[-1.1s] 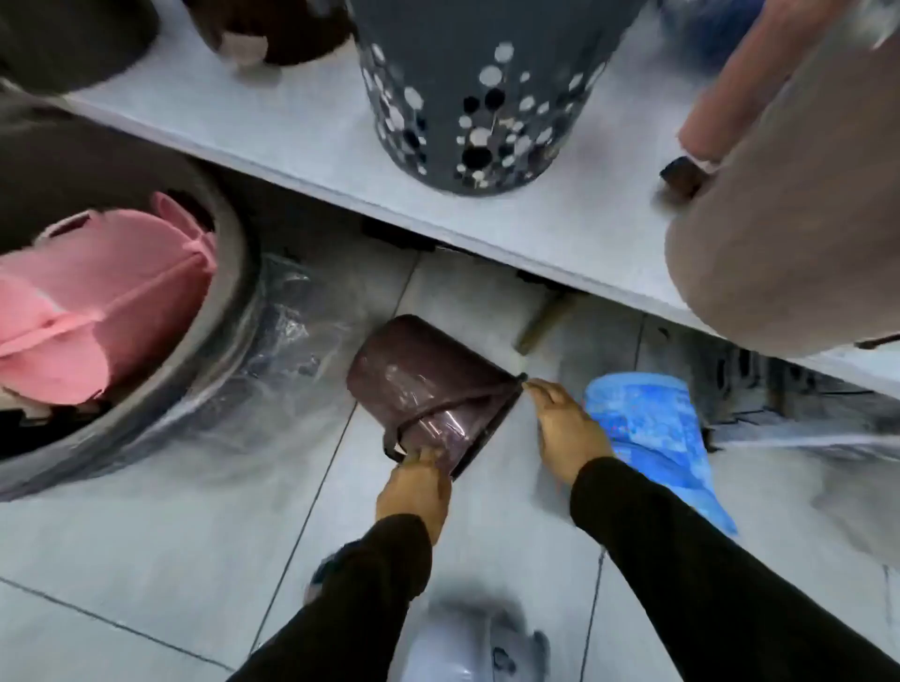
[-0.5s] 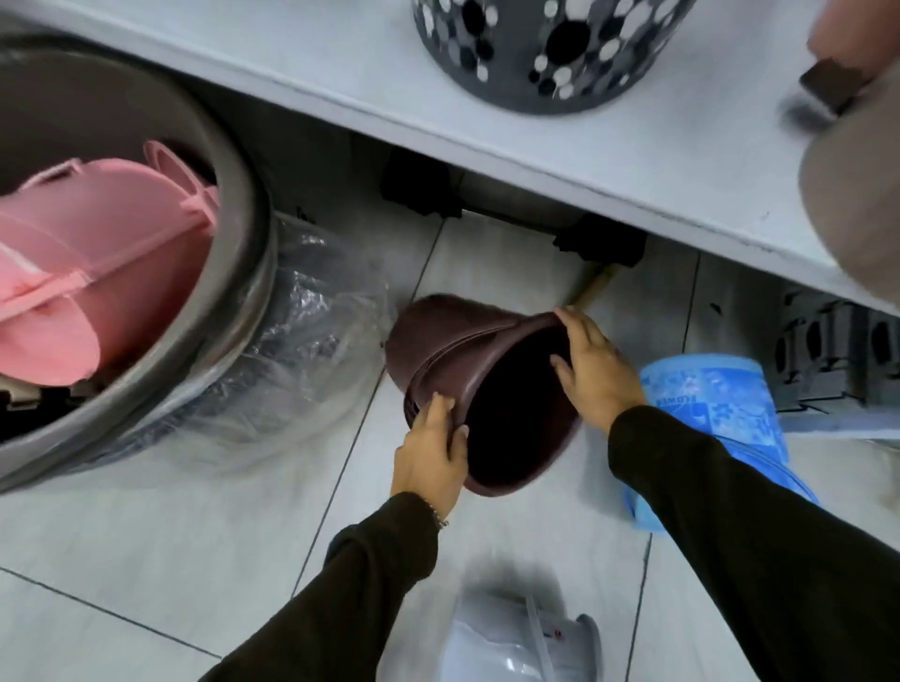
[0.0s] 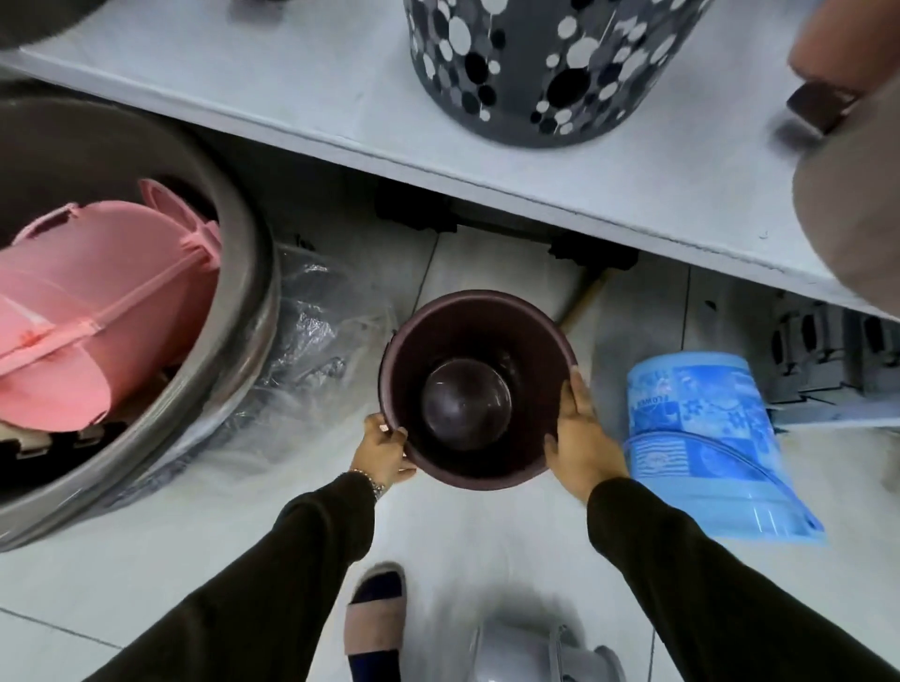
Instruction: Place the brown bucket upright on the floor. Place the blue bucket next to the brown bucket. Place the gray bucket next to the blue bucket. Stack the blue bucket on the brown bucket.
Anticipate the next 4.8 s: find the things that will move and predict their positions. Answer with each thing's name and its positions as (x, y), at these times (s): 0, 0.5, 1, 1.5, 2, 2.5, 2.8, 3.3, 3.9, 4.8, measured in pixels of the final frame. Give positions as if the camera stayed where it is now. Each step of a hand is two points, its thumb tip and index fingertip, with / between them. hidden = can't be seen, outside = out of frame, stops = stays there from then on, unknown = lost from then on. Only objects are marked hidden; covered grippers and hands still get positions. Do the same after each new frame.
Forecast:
blue patterned bucket: (712, 447) (712, 447) (722, 453) (802, 475) (822, 481) (822, 481) (822, 481) (822, 481) (822, 481) (877, 506)
small gray bucket: (541, 655) (541, 655) (541, 655) (541, 655) (541, 655) (541, 655) (519, 670) (560, 614) (582, 671) (582, 671)
left hand: (404, 429)/(397, 423) (523, 453)/(519, 392) (725, 557)/(704, 518) (762, 472)/(748, 467) (784, 533)/(740, 497) outside outside outside (610, 668)/(653, 625) (819, 570)/(717, 486)
right hand: (549, 439)/(567, 373) (647, 487)/(677, 436) (830, 554)/(832, 538) outside outside outside outside outside outside outside

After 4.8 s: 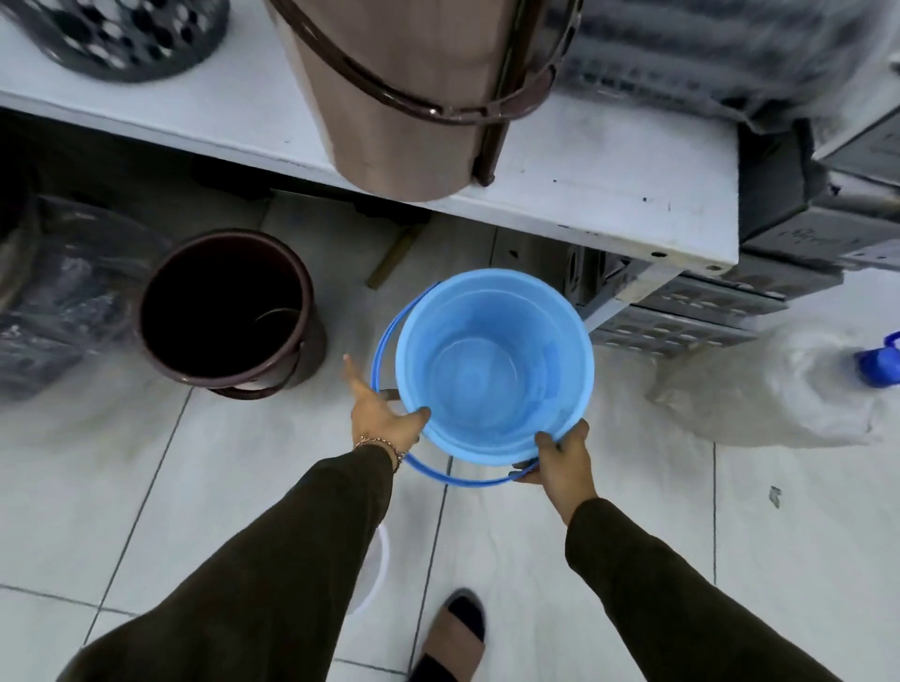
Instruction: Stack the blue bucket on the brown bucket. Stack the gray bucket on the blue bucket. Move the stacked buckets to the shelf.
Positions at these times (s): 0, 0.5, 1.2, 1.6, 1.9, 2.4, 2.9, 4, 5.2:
brown bucket: (231, 312) (231, 312) (231, 312) (231, 312) (231, 312) (231, 312) (231, 312) (222, 361) hidden
blue patterned bucket: (492, 368) (165, 306) (174, 315) (171, 337) (171, 337) (171, 337) (171, 337) (210, 325) hidden
small gray bucket: (366, 565) (366, 565) (366, 565) (366, 565) (347, 540) (341, 496) (189, 297) (250, 334) hidden
left hand: (422, 412)/(358, 358) (97, 429)/(4, 399) (136, 374)/(99, 361) (158, 476)/(136, 469) (256, 575)/(240, 598) (259, 586)/(242, 567) (51, 371)/(35, 368) (153, 357)/(131, 360) unknown
right hand: (538, 434)/(551, 414) (269, 370)/(286, 327) (232, 373)/(254, 347) (273, 476)/(311, 441) (339, 599)/(382, 569) (354, 583)/(366, 555) (198, 353)/(230, 315) (265, 355)/(291, 340) unknown

